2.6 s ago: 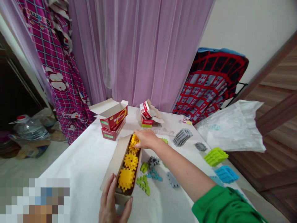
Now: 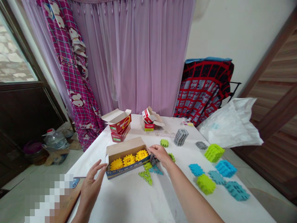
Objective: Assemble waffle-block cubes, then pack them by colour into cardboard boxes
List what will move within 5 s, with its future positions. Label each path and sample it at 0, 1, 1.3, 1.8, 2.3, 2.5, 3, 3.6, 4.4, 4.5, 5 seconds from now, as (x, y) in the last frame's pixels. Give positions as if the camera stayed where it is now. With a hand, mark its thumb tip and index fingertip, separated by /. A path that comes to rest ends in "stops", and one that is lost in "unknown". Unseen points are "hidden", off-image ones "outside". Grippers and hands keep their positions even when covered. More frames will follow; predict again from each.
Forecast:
right hand: (148, 148)/(149, 150) (147, 153)/(145, 146) (148, 146)/(148, 141) (141, 139)/(141, 140) (147, 145)/(144, 144) (148, 151)/(145, 148) (148, 154)/(142, 151) (148, 155)/(142, 153) (141, 157)/(136, 149) (140, 156)/(135, 149) (141, 162)/(136, 152)

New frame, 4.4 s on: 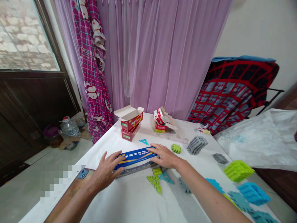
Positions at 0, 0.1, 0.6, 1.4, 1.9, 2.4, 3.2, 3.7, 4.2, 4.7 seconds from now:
long blue cardboard box: (136, 160) (135, 160) (136, 160) (139, 159) (141, 155) (163, 135) stops
red cardboard box with open lid: (131, 118) (131, 118) (131, 118) (131, 118) (131, 118) (131, 118) (132, 115) (129, 116) (125, 111) (131, 126)
left hand: (121, 166)/(125, 158) (121, 166)/(125, 158) (122, 170)/(125, 160) (126, 168)/(127, 161) (133, 160)/(136, 145) (157, 139)/(158, 128) (146, 125)/(145, 122) (124, 119)/(124, 119) (127, 117)/(124, 118) unknown
right hand: (151, 159)/(146, 149) (150, 158)/(145, 149) (151, 164)/(146, 152) (170, 172)/(167, 159) (217, 174)/(213, 163) (245, 172)/(237, 163) (241, 169)/(233, 162) (242, 172)/(234, 164) (273, 181)/(260, 170) (265, 197)/(252, 185)

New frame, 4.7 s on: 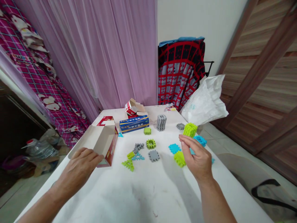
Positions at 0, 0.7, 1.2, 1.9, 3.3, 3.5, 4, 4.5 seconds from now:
red cardboard box with open lid: (99, 127) (114, 146) (115, 144) (116, 144) (118, 147) stops
right hand: (183, 143)/(177, 139) (160, 173)/(154, 172) (160, 170)/(156, 169) (160, 170)/(157, 171) (155, 162)/(158, 153) (155, 162)/(158, 153) (155, 161)/(158, 151) (156, 160)/(157, 149)

